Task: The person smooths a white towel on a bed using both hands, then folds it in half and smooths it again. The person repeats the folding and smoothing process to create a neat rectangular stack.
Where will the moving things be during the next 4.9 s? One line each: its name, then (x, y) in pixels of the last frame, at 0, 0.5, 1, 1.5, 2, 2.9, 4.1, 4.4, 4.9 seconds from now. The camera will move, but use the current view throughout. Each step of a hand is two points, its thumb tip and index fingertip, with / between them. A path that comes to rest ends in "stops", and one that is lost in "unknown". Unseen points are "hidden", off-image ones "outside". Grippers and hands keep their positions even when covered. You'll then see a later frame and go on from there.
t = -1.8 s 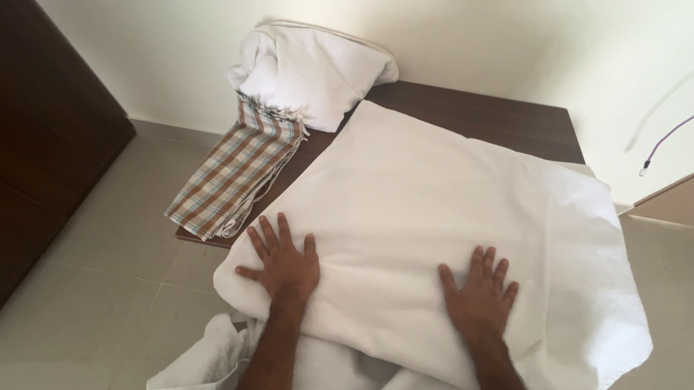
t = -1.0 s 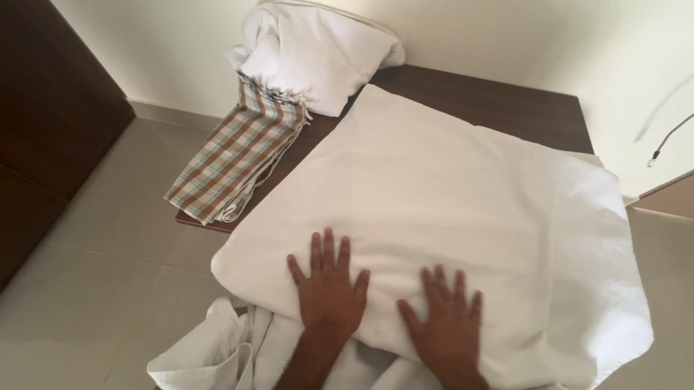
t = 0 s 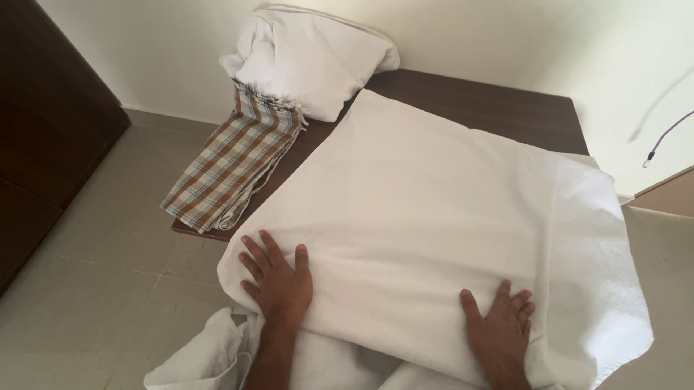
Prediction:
left hand: (304, 248)/(261, 233) (381, 230)/(371, 203) (381, 204)/(366, 175) (342, 190)/(321, 165) (326, 186)/(309, 161) (389, 190)/(382, 165) (335, 156)/(306, 139) (389, 172)/(388, 152) (361, 160)/(346, 137)
right hand: (465, 294)/(510, 282) (432, 257)/(463, 232) (417, 220)/(435, 200) (428, 220)/(452, 201) (439, 221)/(464, 204) (397, 205)/(404, 183) (414, 177)/(442, 159) (392, 174)/(397, 156) (407, 175)/(428, 155)

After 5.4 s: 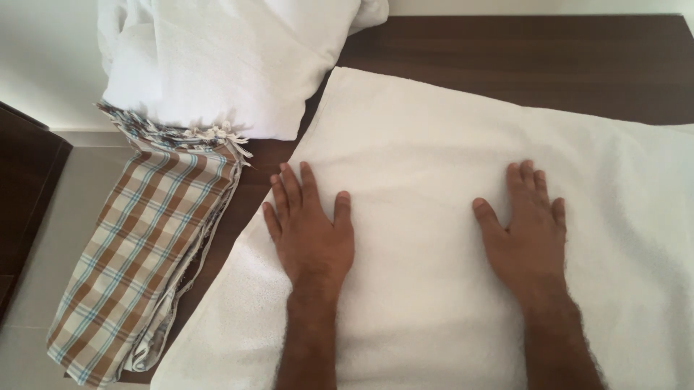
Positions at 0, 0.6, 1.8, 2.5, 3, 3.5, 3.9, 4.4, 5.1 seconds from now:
left hand: (345, 195)/(300, 164) (397, 202)/(371, 164) (332, 196)/(286, 168) (407, 207)/(395, 165) (359, 193)/(326, 159) (334, 190)/(293, 161) (412, 229)/(385, 185) (371, 257)/(331, 213) (342, 263)/(284, 232)
right hand: (481, 204)/(519, 167) (445, 207)/(491, 166) (482, 202)/(526, 167) (430, 211)/(440, 169) (454, 202)/(486, 163) (459, 202)/(501, 162) (453, 233)/(492, 192) (531, 277)/(581, 240) (531, 320)/(601, 281)

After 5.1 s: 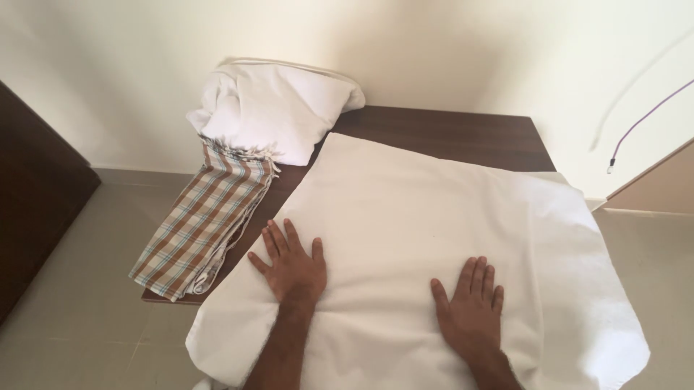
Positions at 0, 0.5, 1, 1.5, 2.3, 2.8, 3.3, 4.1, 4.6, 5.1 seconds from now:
white towel: (412, 276) (412, 276) (411, 276) (416, 276) (409, 259) (422, 292) (425, 313) (425, 304) stops
left hand: (317, 241)/(283, 220) (310, 241)/(274, 221) (312, 241)/(272, 222) (296, 228)/(287, 227) (282, 195)/(284, 207) (244, 264)/(214, 282) (217, 350)/(196, 340) (361, 261)/(358, 228) (341, 227)/(329, 194) (381, 257)/(373, 221)
right hand: (434, 283)/(475, 260) (434, 288)/(479, 267) (435, 290)/(480, 269) (459, 281)/(486, 267) (559, 264)/(566, 266) (623, 320)/(629, 319) (638, 370)/(632, 353) (423, 291)/(445, 258) (438, 267)/(460, 239) (395, 286)/(413, 250)

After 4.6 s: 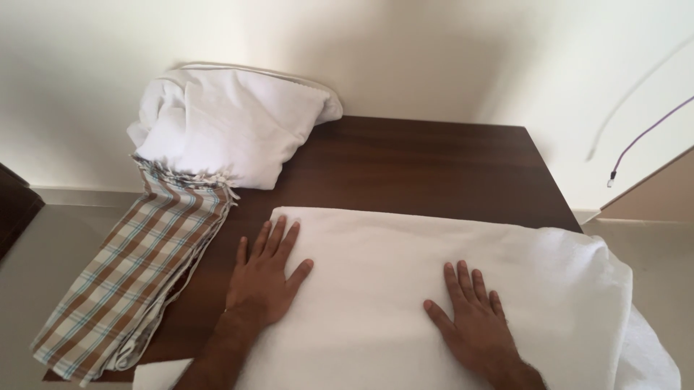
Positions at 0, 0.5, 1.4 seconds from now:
left hand: (309, 264)/(294, 223) (359, 300)/(348, 255) (277, 347)/(248, 311)
right hand: (428, 303)/(452, 265) (379, 330)/(397, 285) (452, 366)/(502, 334)

